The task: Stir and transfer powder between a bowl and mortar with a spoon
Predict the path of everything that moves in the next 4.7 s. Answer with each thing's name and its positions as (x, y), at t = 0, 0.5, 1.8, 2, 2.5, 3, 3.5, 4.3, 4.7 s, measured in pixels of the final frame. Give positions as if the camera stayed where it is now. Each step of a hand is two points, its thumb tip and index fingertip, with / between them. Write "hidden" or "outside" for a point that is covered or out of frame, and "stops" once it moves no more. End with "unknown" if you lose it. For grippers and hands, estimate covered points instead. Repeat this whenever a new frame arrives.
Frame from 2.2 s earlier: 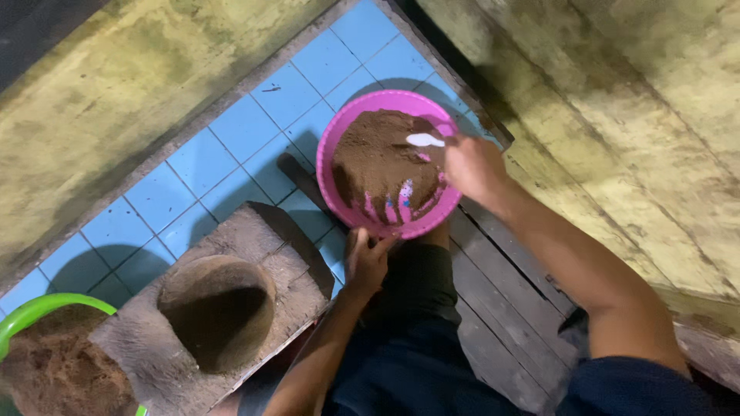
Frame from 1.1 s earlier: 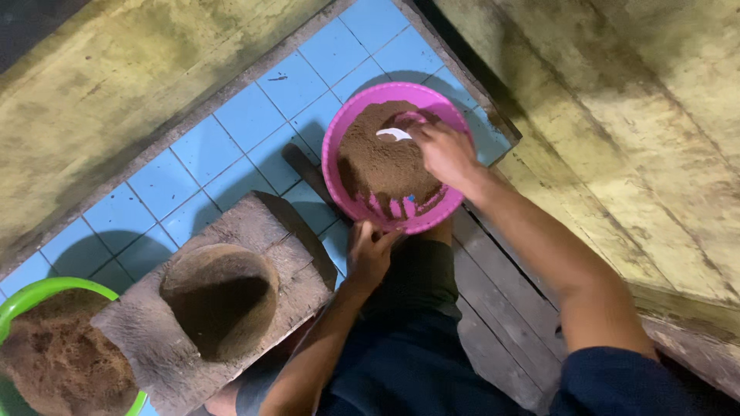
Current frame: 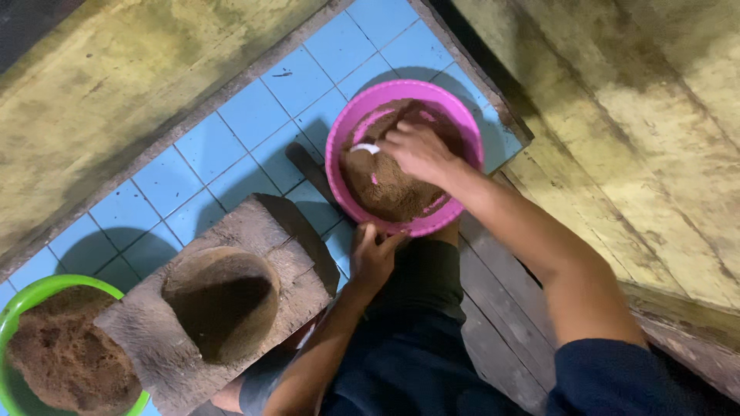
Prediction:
white plastic spoon: (368, 148) (436, 110) (367, 153) (397, 154) (387, 143) (436, 115) (434, 148) (456, 180) (444, 128)
right hand: (399, 153)/(382, 146) (459, 145)/(454, 127) (401, 156)/(383, 148) (435, 162)/(415, 151) (413, 152)/(400, 146) (457, 139)/(449, 115) (469, 161)/(451, 150) (474, 219)/(473, 199) (464, 154)/(458, 133)

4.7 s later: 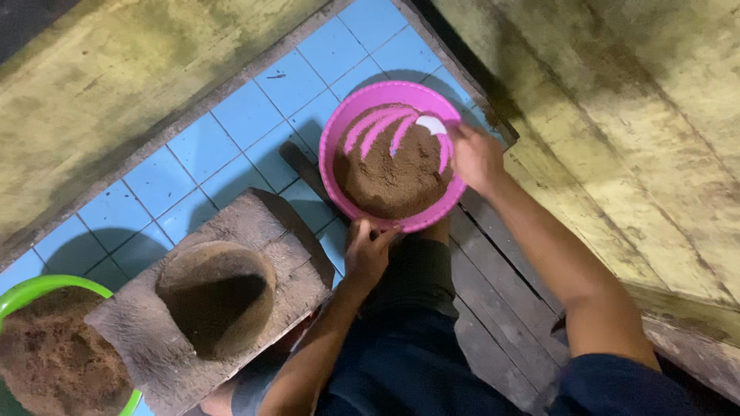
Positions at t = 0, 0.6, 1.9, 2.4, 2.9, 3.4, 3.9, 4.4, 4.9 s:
white plastic spoon: (434, 125) (438, 115) (442, 122) (443, 144) (446, 166) (419, 204) (413, 175) (436, 110) (433, 113)
right hand: (453, 150)/(446, 130) (464, 140)/(453, 120) (464, 138)/(463, 135) (461, 152)/(468, 157) (455, 154)/(458, 150) (438, 210)/(432, 215) (439, 193)/(432, 180) (457, 141)/(458, 123) (454, 140)/(452, 119)

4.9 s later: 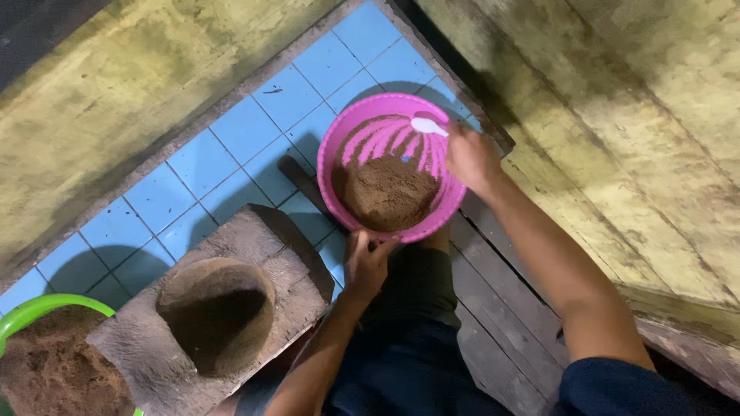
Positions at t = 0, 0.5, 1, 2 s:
white plastic spoon: (429, 126) (422, 132) (437, 146) (416, 152)
right hand: (450, 152)/(448, 131) (447, 161)/(442, 141) (457, 184)/(455, 168) (438, 188)/(431, 172)

